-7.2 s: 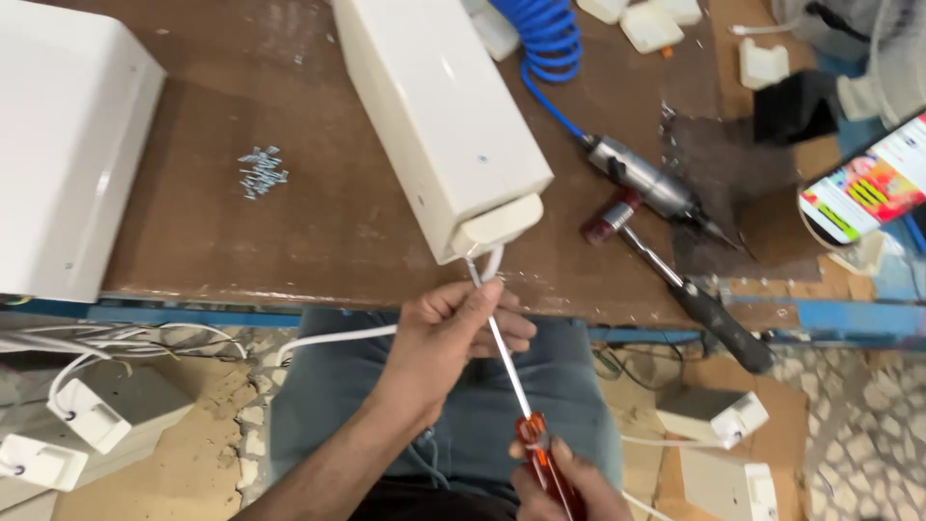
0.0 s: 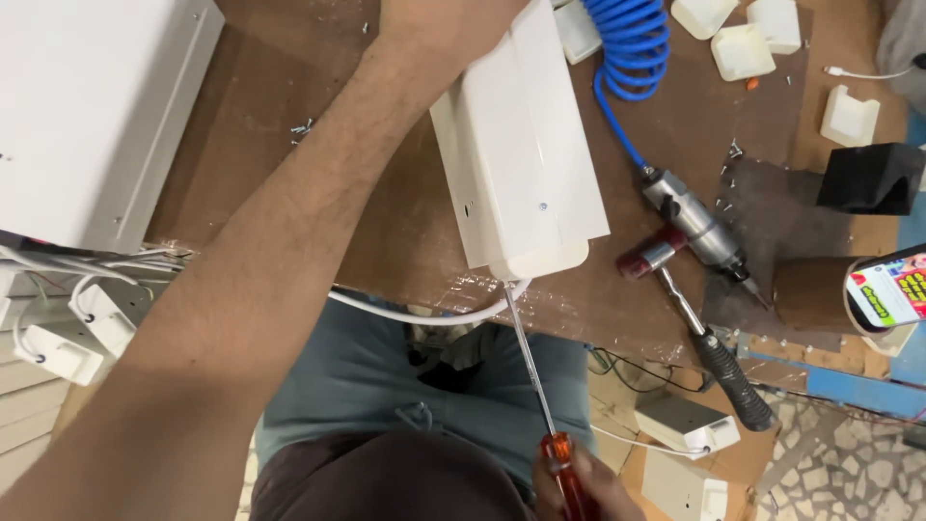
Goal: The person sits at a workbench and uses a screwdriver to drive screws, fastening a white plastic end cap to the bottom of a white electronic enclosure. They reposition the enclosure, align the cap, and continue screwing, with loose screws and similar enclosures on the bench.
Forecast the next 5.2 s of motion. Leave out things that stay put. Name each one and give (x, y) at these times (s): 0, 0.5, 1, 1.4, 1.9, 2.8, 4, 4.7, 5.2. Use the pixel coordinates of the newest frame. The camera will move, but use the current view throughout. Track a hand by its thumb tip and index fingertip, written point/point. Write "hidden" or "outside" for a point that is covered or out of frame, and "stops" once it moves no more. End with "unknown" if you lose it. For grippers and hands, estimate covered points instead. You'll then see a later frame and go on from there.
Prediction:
white enclosure with end cap and cable: hidden hidden hidden (506, 74) (513, 75) (513, 81) (522, 84) stops
red-handled screwdriver: (547, 420) (604, 378) (667, 287) (664, 303) (654, 314) (616, 332) (681, 287) (689, 297) (699, 304)
right hand: (574, 456)/(548, 458) (629, 422)/(622, 406) (687, 328)/(706, 302) (683, 345)/(690, 336) (676, 346)/(680, 342) (646, 357)/(629, 364) (704, 332)/(707, 332) (722, 335)/(722, 331) (730, 335)/(710, 328)

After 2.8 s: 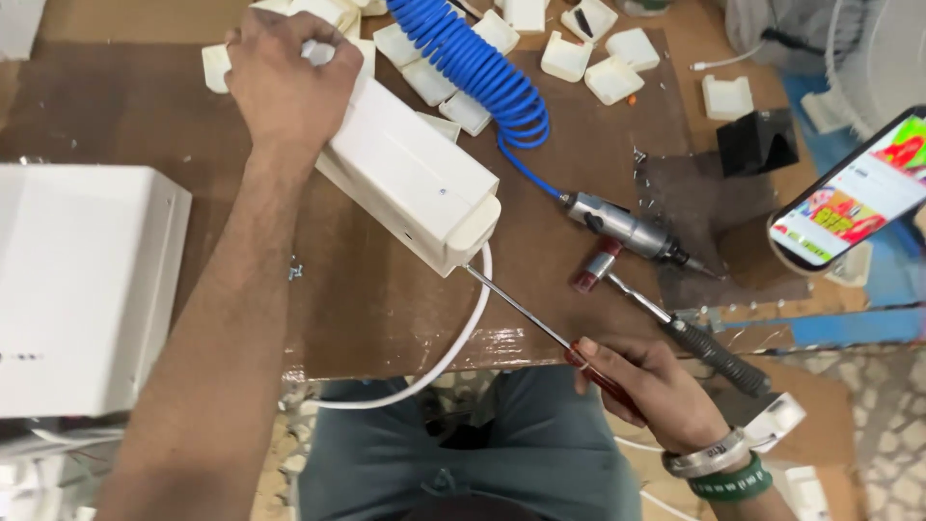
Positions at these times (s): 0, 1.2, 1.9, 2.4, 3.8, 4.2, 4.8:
red-handled screwdriver: (557, 340) (598, 282) (602, 289) (606, 292) (593, 289) stops
right hand: (587, 354)/(580, 366) (627, 316)/(635, 315) (637, 312)/(640, 309) (636, 310)/(625, 309) (618, 328)/(627, 312) (624, 319)/(632, 307) (633, 308)/(625, 316)

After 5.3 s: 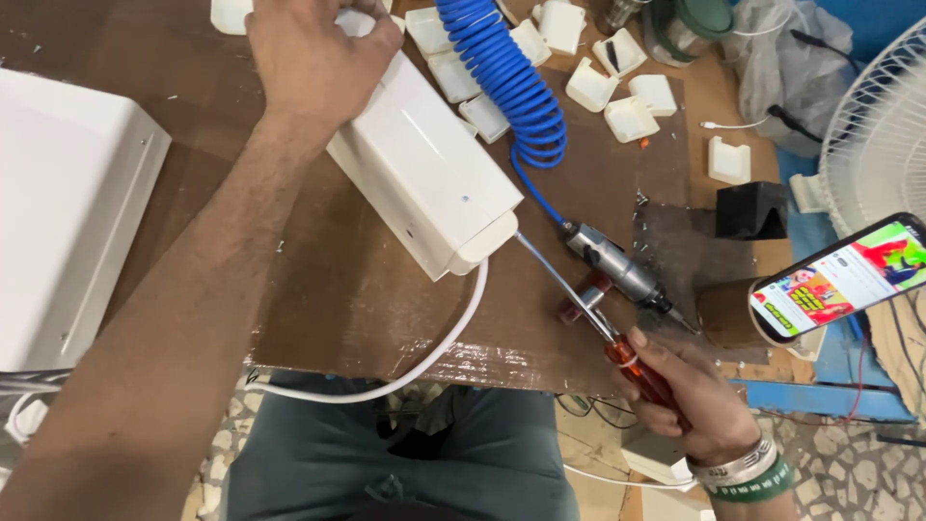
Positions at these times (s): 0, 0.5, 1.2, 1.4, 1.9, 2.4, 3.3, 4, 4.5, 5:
red-handled screwdriver: (600, 327) (595, 332) (593, 329) (595, 328) (598, 326) (605, 321) (578, 365) (552, 362) (546, 363) (540, 369)
left hand: (383, 34)/(373, 17) (384, 33)/(375, 10) (388, 34)/(375, 16) (384, 30)/(372, 8) (385, 38)/(376, 21) (389, 31)/(376, 12) (399, 28)/(380, 13) (408, 25)/(361, 31) unknown
right hand: (642, 346)/(626, 366) (639, 362)/(629, 369) (629, 355)/(615, 360) (624, 364)/(621, 349) (618, 368)/(629, 355) (629, 352)/(636, 343) (592, 400)/(605, 384) (585, 382)/(571, 393) (575, 390)/(562, 400) (566, 384)/(555, 391)

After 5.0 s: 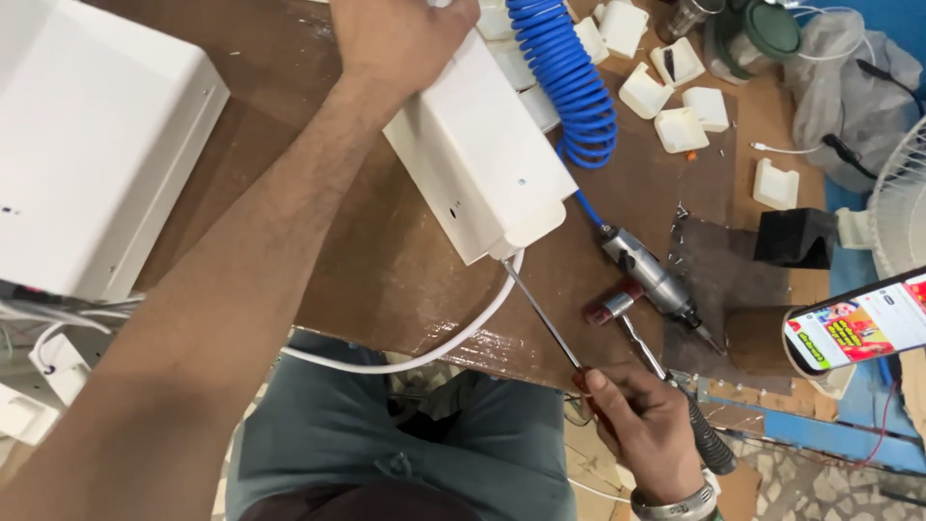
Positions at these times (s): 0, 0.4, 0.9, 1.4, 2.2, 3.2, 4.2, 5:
white enclosure with end cap and cable: (475, 142) (470, 141) (465, 139) (450, 139) (462, 140) (443, 176) outside outside
red-handled screwdriver: (570, 357) (576, 367) (561, 368) (587, 371) (493, 353) stops
left hand: (475, 3)/outside (460, 9)/outside outside outside outside (420, 365)/(422, 348) outside outside
right hand: (595, 376)/(581, 384) (592, 378)/(587, 366) (580, 381)/(581, 381) (583, 375)/(603, 364) (534, 226)/(510, 236) (362, 181)/(392, 130) (194, 378)/(196, 377) (394, 307)/(400, 312)

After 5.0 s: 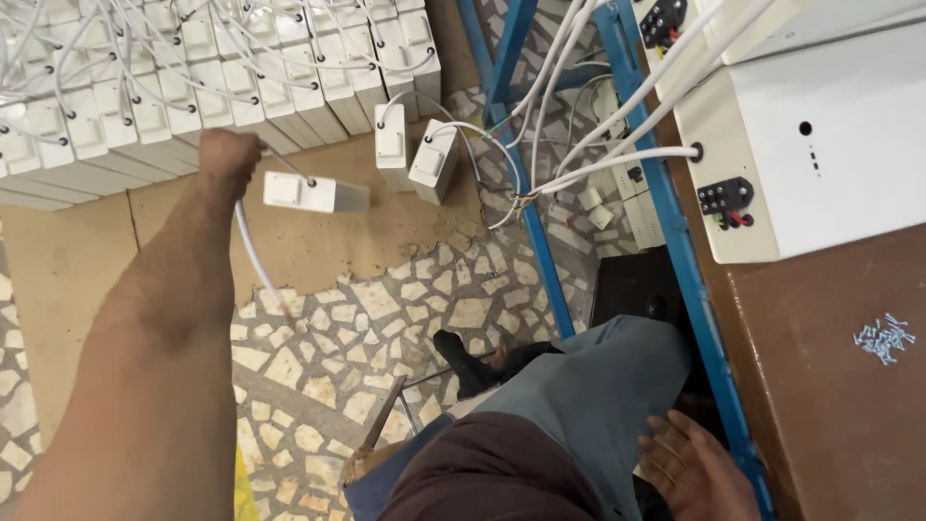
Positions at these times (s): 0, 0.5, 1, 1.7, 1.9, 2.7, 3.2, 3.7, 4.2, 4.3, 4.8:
white enclosure with end cap and cable: (311, 192) (358, 137) (365, 151) stops
white enclosure with exposed terminal block: (825, 145) (825, 145) (825, 145) (825, 177) (814, 218) outside outside outside stops
white plastic end cap: outside outside outside outside outside outside outside outside outside outside (841, 447)
left hand: (263, 144)/(262, 155) (290, 74)/(294, 85) (358, 124)/(337, 100) (697, 214)/(673, 213) (699, 295)/(689, 282) outside outside outside outside outside (866, 382)/(865, 360)
right hand: (701, 427)/(675, 417) (720, 461)/(692, 454) (700, 446)/(680, 429) (841, 278)/(786, 258) (883, 302)/(824, 262) outside outside outside unknown

